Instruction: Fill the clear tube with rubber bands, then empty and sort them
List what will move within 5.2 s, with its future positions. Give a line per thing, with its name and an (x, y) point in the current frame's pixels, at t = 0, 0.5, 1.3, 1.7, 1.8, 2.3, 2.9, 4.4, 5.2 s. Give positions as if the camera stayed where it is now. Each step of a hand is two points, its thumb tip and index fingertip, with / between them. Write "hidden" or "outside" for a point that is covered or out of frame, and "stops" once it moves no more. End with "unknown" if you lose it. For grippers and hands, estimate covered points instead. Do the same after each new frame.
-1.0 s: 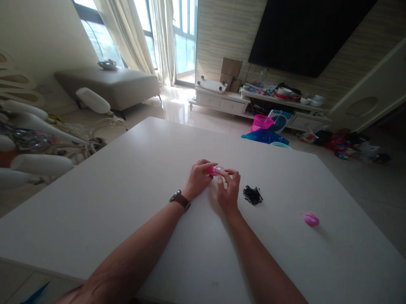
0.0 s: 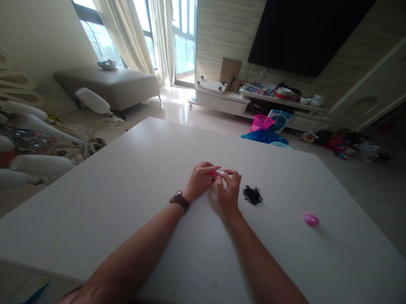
bunch of black rubber bands: (252, 195) (252, 195) (252, 195) (252, 195) (252, 195) (247, 198) (243, 201) (197, 192) (192, 192)
left hand: (215, 175)/(222, 168) (216, 175)/(221, 167) (217, 176)/(221, 166) (218, 175)/(218, 169) (218, 177)/(219, 168) (218, 178)/(222, 168) (218, 179)/(225, 169) (220, 181)/(228, 171) (221, 181)/(229, 172)
right hand: (220, 177)/(216, 174) (220, 178)/(220, 173) (221, 180)/(224, 171) (243, 185)/(241, 183) (245, 192)/(245, 185) (247, 194)/(245, 193) (251, 184)/(252, 183) (234, 178)/(229, 176) (233, 177)/(230, 176)

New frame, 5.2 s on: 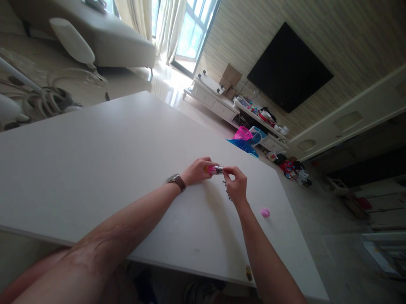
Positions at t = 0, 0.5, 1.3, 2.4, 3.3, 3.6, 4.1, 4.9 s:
bunch of black rubber bands: hidden hidden (231, 193) (229, 185) (222, 173) (221, 172) (220, 171) hidden
right hand: (225, 171)/(223, 170) (224, 172)/(222, 167) (229, 168)/(229, 162) (232, 184)/(232, 181) (224, 172)/(223, 172) (227, 174)/(221, 173) (226, 170)/(222, 172) (223, 175)/(223, 171)

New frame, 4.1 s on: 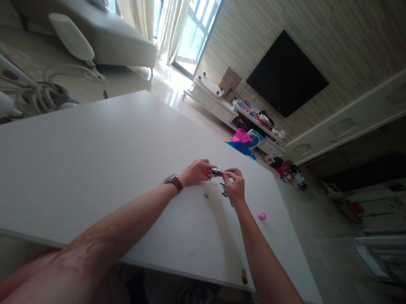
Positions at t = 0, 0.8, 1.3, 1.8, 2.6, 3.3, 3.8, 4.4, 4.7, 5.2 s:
clear plastic tube: (212, 172) (211, 167) (210, 167) (211, 172) (211, 167) (209, 164) (212, 173) (212, 176) (212, 168) (210, 166)
black rubber band: (206, 195) (206, 195) (206, 195) (206, 195) (206, 195) (206, 196) (224, 180) (221, 178) hidden hidden
left hand: (211, 176)/(219, 169) (213, 174)/(216, 165) (212, 174)/(214, 165) (206, 172)/(214, 167) (210, 173)/(214, 165) (213, 172)/(210, 166) (208, 173)/(216, 168) (213, 179)/(219, 174) (214, 177)/(214, 169) (212, 174)/(214, 165)
right hand: (224, 172)/(220, 174) (221, 177)/(221, 173) (211, 184)/(206, 184) (223, 179)/(224, 179) (227, 183)/(225, 181) (205, 198)/(204, 196) (225, 181)/(224, 180) (225, 182)/(222, 177) (229, 183)/(230, 178) (226, 183)/(225, 179)

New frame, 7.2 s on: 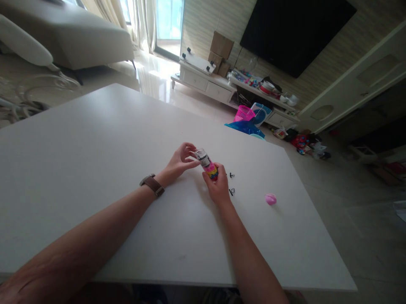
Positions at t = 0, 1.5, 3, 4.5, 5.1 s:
clear plastic tube: (207, 165) (203, 170) (200, 160) stops
left hand: (201, 163)/(199, 152) (203, 174)/(210, 166) (203, 165)/(201, 159) (203, 168)/(205, 157) (203, 167)/(205, 157)
right hand: (204, 173)/(210, 165) (214, 170)/(216, 171) (216, 179)/(215, 171) (215, 174)/(219, 169) (216, 173)/(213, 173)

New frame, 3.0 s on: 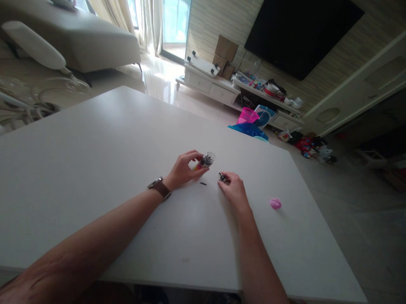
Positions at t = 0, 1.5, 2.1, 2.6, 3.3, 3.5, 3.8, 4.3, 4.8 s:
black rubber band: (203, 183) (203, 183) (203, 183) (203, 183) (203, 184) (205, 182) (220, 169) hidden hidden
left hand: (207, 168)/(206, 162) (208, 170)/(210, 160) (207, 170)/(210, 159) (208, 174)/(214, 166) (207, 165)/(207, 156) (206, 166)/(207, 156) (208, 173)/(213, 165) (208, 174)/(214, 167) (210, 173)/(212, 162)
right hand: (220, 181)/(219, 174) (219, 176)/(223, 171) (220, 175)/(217, 175) (219, 173)/(218, 170) (206, 185)/(203, 188) (210, 181)/(208, 184) (223, 171)/(223, 173) (215, 176)/(208, 173) (238, 169)/(235, 172)

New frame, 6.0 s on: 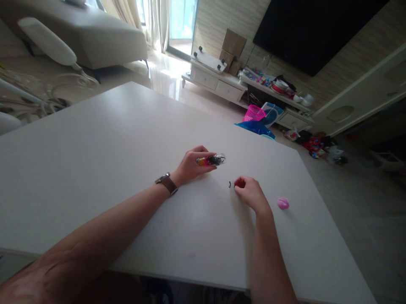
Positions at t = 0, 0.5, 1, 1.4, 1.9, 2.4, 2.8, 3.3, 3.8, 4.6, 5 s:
clear plastic tube: (211, 160) (211, 161) (212, 161) (213, 164) (214, 169) (215, 169) (214, 167) (215, 163) (208, 157) (221, 196) (226, 202)
pink cap: (283, 203) (283, 203) (283, 203) (283, 203) (283, 203) (283, 203) (283, 203) (283, 203) (283, 203) (274, 200) (269, 198)
few black rubber bands: (237, 185) (231, 182) (239, 178) (235, 176) (227, 169) (225, 169) hidden hidden hidden hidden hidden
left hand: (215, 167)/(217, 156) (215, 167)/(217, 156) (215, 168)/(217, 156) (216, 170)/(219, 159) (216, 175)/(222, 166) (216, 175)/(221, 166) (217, 172)/(221, 165) (219, 170)/(221, 159) (210, 169)/(206, 159) (222, 210)/(220, 202) (227, 219)/(224, 210)
right hand: (237, 187)/(233, 186) (232, 183)/(229, 181) (238, 179)/(236, 179) (235, 176)/(234, 176) (228, 170)/(231, 170) (229, 171)/(228, 170) (219, 177)/(224, 167) (230, 173)/(234, 167) (213, 176)/(211, 173) (284, 206)/(282, 194) (270, 201)/(271, 202)

